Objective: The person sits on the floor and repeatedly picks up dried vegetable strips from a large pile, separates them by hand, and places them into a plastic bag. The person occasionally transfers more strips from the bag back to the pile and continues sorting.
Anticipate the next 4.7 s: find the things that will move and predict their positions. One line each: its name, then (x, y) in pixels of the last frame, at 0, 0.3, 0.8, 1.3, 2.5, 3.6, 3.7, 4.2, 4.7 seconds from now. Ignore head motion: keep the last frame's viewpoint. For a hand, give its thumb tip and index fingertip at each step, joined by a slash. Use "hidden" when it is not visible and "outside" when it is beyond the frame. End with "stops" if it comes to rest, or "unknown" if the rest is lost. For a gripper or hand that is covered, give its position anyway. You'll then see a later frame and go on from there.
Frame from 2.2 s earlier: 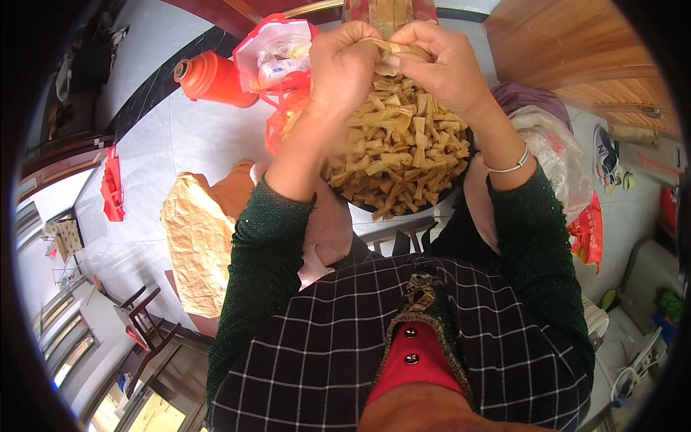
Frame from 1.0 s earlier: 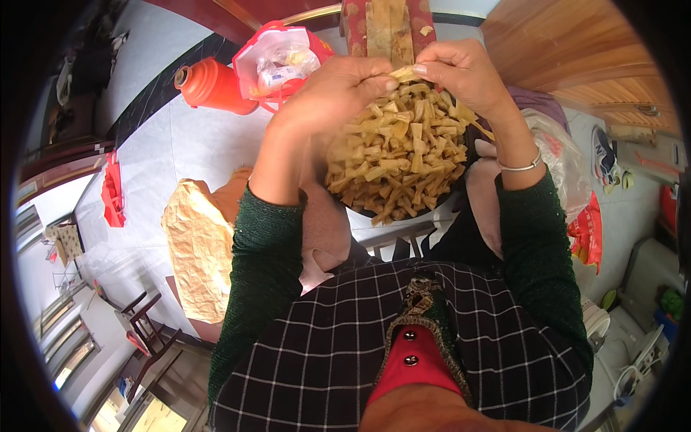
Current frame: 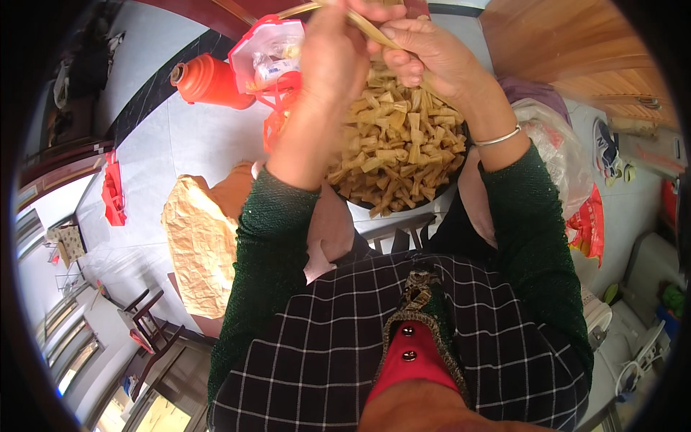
long pale yellow dried strip: (373, 31) (352, 28) (395, 37) (382, 54) (396, 51) (393, 33) (391, 28) (405, 37) (360, 47)
left hand: outside outside (379, 47)/(384, 36) (361, 39)/(365, 38) (367, 57)/(352, 79) (377, 43)/(369, 36) (377, 37)/(366, 27) (372, 54)/(359, 51) (292, 6)/(331, 16)
right hand: (386, 32)/(376, 48) (404, 19)/(396, 41) (390, 29)/(389, 56) (396, 46)/(379, 43) (429, 39)/(433, 53) (411, 29)/(410, 39) (406, 24)/(406, 33) (406, 29)/(417, 35) (373, 49)/(368, 70)

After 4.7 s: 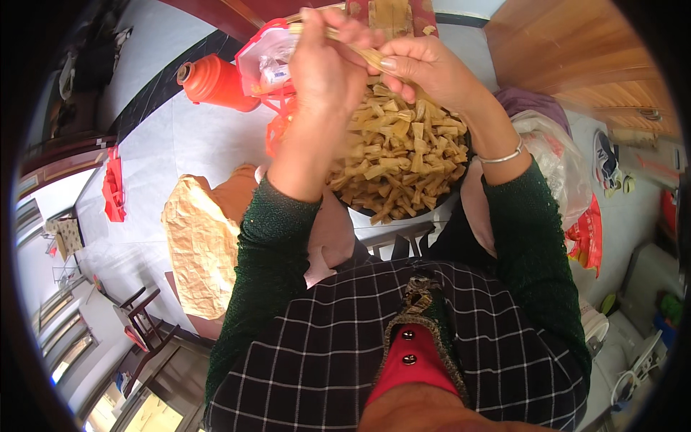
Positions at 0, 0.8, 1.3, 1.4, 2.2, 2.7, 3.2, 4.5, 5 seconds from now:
long pale yellow dried strip: (369, 56) (385, 38) (397, 69) (396, 68) (389, 53) (401, 63) (401, 49) (383, 55) (407, 80)
left hand: (305, 12)/(342, 24) (384, 64)/(402, 38) (382, 58)/(387, 55) (377, 62)/(382, 60) (386, 67)/(378, 77) (366, 61)/(355, 63) (380, 60)/(371, 64) (376, 46)/(393, 18) (381, 64)/(383, 67)
right hand: (381, 59)/(376, 79) (375, 57)/(376, 60) (394, 54)/(398, 74) (395, 56)/(400, 73) (402, 55)/(387, 58) (426, 55)/(425, 67) (421, 42)/(426, 58) (384, 60)/(371, 57) (399, 58)/(407, 79)

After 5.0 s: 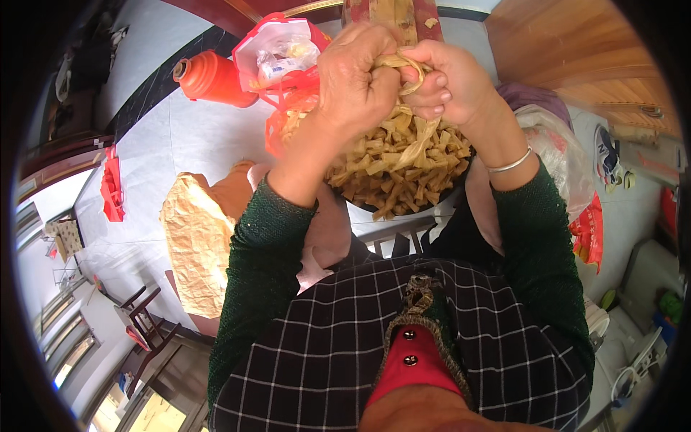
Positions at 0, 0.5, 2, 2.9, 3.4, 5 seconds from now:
long pale yellow dried strip: (410, 73) (395, 56) (407, 64) (482, 71) (448, 74) (416, 60)
left hand: (383, 57)/(385, 60) (368, 45)/(372, 47) (395, 77)/(402, 51) (354, 28)/(380, 34) (408, 70)/(417, 100) (395, 14)/(437, 22)
right hand: (402, 51)/(411, 72) (410, 58)/(404, 69) (425, 53)/(422, 56) outside outside (417, 41)/(417, 88)

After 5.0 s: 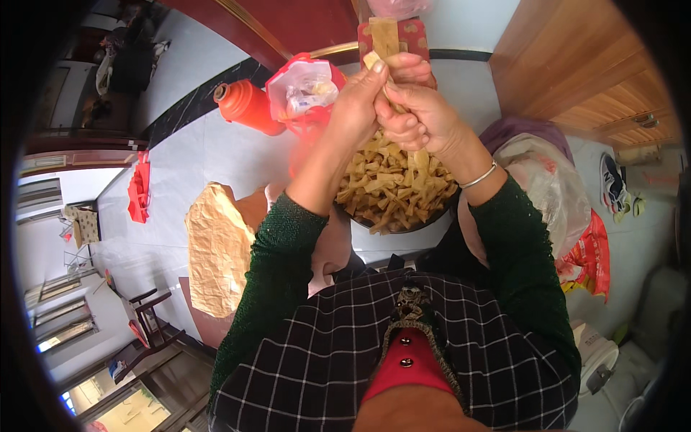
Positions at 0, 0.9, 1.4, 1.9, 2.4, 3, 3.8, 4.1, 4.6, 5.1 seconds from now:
long pale yellow dried strip: (391, 92) (387, 71) (383, 88) (388, 84) (383, 82) (396, 110) (421, 47) (406, 65) (398, 66) (412, 76)
left hand: (375, 59)/(410, 61) (380, 87)/(394, 71) (369, 82)/(375, 83) (380, 90)/(374, 88) (346, 81)/(345, 102) (387, 121)/(384, 118) (383, 106)/(373, 96) (394, 81)/(389, 71) (379, 71)/(374, 62) (377, 84)/(372, 80)
right hand: (389, 78)/(389, 112) (379, 83)/(388, 91) (383, 92)/(393, 101) (395, 84)/(382, 84) (414, 84)/(411, 93) (401, 101)/(409, 111) (417, 53)/(421, 61) (416, 36)/(405, 49) (414, 59)/(414, 62) (419, 65)/(424, 70)

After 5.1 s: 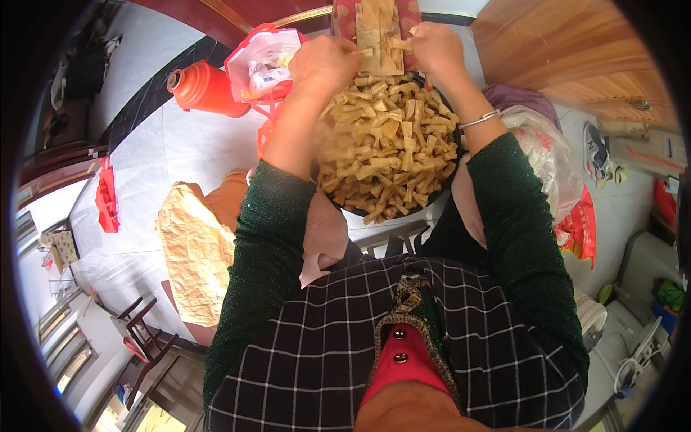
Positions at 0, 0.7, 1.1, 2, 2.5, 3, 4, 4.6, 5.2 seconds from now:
translucent white plastic sack: (546, 156) (546, 156) (546, 156) (530, 192) (543, 211) (530, 194) (539, 182) (531, 180) (539, 184)
long pale yellow dried strip: hidden hidden hidden hidden hidden hidden hidden (512, 180) (577, 175)
left hand: (362, 54)/(354, 49) (286, 121)/(273, 115) (264, 158)/(267, 155) (283, 112)/(278, 109) (537, 210)/(534, 204) (525, 157)/(537, 137) (536, 128)/(526, 124) (532, 127)/(513, 123) (537, 99)/(530, 84)
right hand: (409, 32)/(414, 37) (441, 15)/(427, 20) (548, 134)/(541, 130) (498, 188)/(510, 179) (563, 182)/(560, 177) (557, 197)/(559, 197) (580, 169)/(579, 166) (507, 176)/(511, 180) (558, 130)/(547, 128)

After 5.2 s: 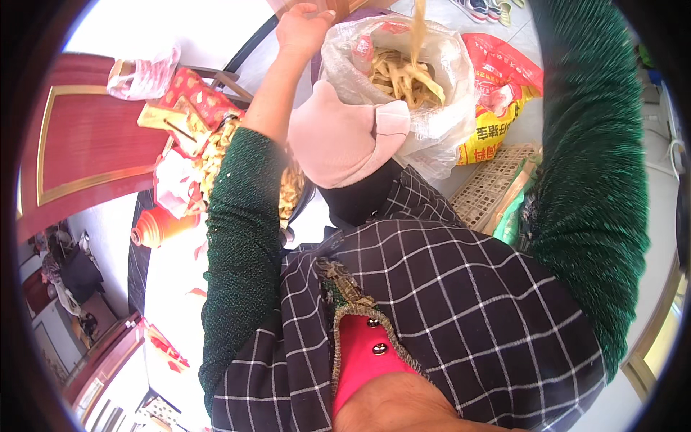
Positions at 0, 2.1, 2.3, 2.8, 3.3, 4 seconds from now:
long pale yellow dried strip: (418, 32) (96, 204) (179, 217) (109, 225) (132, 187) (148, 191)
left hand: (325, 14)/(311, 9) (77, 286)/(86, 288) (88, 250)/(100, 245) (68, 254)/(78, 229) (130, 190)/(127, 162) (141, 195)/(139, 192)
right hand: (335, 22)/(324, 36) outside (221, 70)/(231, 66) (114, 211)/(130, 213) (137, 196)/(144, 182) (151, 191)/(158, 186)

